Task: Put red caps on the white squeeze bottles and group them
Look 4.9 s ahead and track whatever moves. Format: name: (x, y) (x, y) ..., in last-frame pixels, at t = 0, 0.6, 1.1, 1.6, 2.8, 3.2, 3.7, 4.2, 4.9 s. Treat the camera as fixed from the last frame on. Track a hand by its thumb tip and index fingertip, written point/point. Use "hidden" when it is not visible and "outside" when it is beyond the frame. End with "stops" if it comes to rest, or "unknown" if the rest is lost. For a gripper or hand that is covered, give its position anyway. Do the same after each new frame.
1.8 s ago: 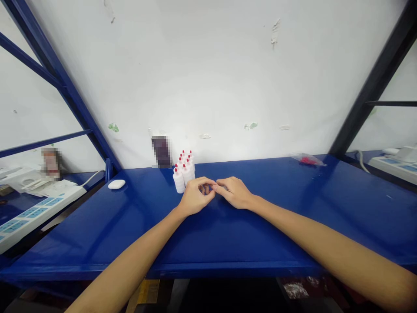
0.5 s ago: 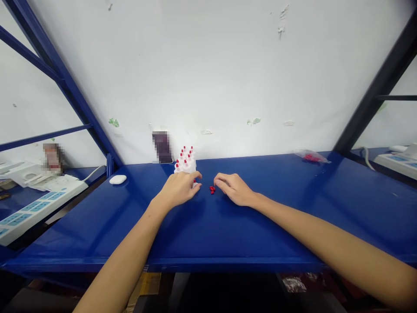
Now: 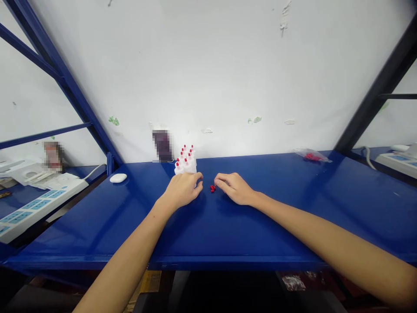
white nozzle lid: hidden (224, 181) (228, 183) (228, 186) (225, 186) (191, 177) (192, 179) (210, 193) (202, 169)
small red cap: (212, 187) (213, 189) (214, 185) (222, 179) hidden hidden hidden hidden (192, 170)
left hand: (202, 183)/(203, 181) (214, 193)/(216, 193) (217, 189)/(217, 189) (224, 177)/(225, 179) (223, 179)/(222, 178) (193, 170)/(190, 169) (194, 172)/(193, 170) (198, 171)/(197, 174) (202, 173)/(204, 170)
right hand: (215, 181)/(217, 189) (220, 175)/(218, 183) (223, 176)/(226, 190) (221, 172)/(224, 193) (219, 177)/(222, 189) (220, 175)/(223, 186) (220, 178)/(223, 187) (216, 186)/(216, 190) (222, 177)/(223, 188)

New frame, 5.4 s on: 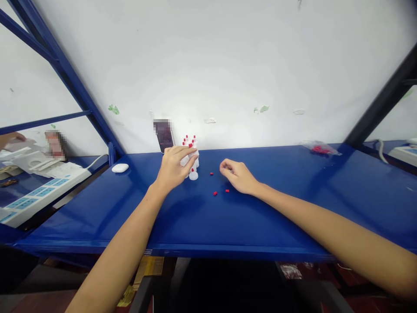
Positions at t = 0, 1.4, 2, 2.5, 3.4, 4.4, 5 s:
white nozzle lid: (194, 162) (195, 173) (192, 171) (195, 172) hidden (192, 174) (192, 174)
white nozzle lid: hidden hidden hidden hidden (228, 180) (228, 181) (193, 167)
small red cap: (227, 190) (227, 190) (202, 193) (208, 185) (220, 169) hidden (191, 160)
left hand: (197, 157)/(197, 152) (205, 165)/(197, 175) (204, 165)/(195, 176) (202, 165)/(196, 175) (223, 172)/(223, 170) (228, 178)/(230, 178) (192, 162)/(191, 159)
right hand: (222, 170)/(222, 173) (220, 193)/(216, 190) (204, 192)/(203, 192) (202, 195)/(201, 192) (219, 163)/(218, 175) (225, 175)/(219, 169) (220, 168)/(219, 176)

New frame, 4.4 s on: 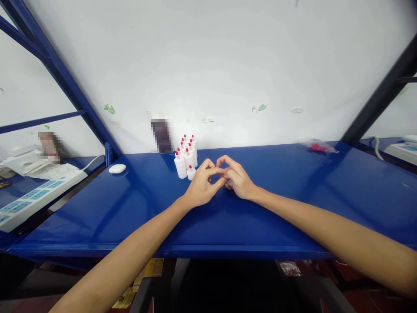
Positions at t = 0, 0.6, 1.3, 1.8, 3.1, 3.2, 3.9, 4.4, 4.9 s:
white nozzle lid: (227, 180) (192, 167) (191, 168) hidden (190, 168) stops
left hand: (227, 178)/(229, 177) (190, 162)/(189, 158) (190, 158)/(189, 157) (212, 175)/(215, 174) (226, 179)/(225, 182) (224, 181)/(225, 183) (223, 181)/(227, 179) (223, 182)/(228, 179) (219, 174)/(221, 174)
right hand: (224, 175)/(218, 169) (219, 167)/(218, 175) (218, 173)/(212, 167) (217, 176)/(215, 176) (218, 172)/(210, 170) (219, 175)/(211, 168) (221, 176)/(215, 177) (223, 177)/(218, 180) (219, 173)/(212, 163)

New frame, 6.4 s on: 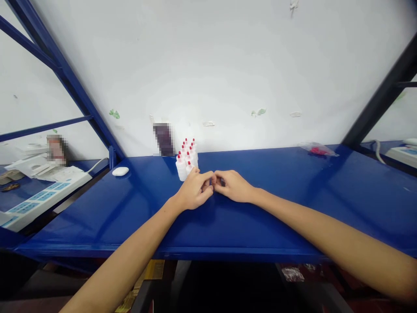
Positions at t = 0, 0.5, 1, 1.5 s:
left hand: (211, 186)/(214, 186) (215, 176)/(214, 173) (218, 180)/(222, 179) (219, 182)/(222, 183)
right hand: (215, 186)/(215, 187) (214, 170)/(213, 177) (219, 177)/(212, 169) (220, 178)/(213, 171)

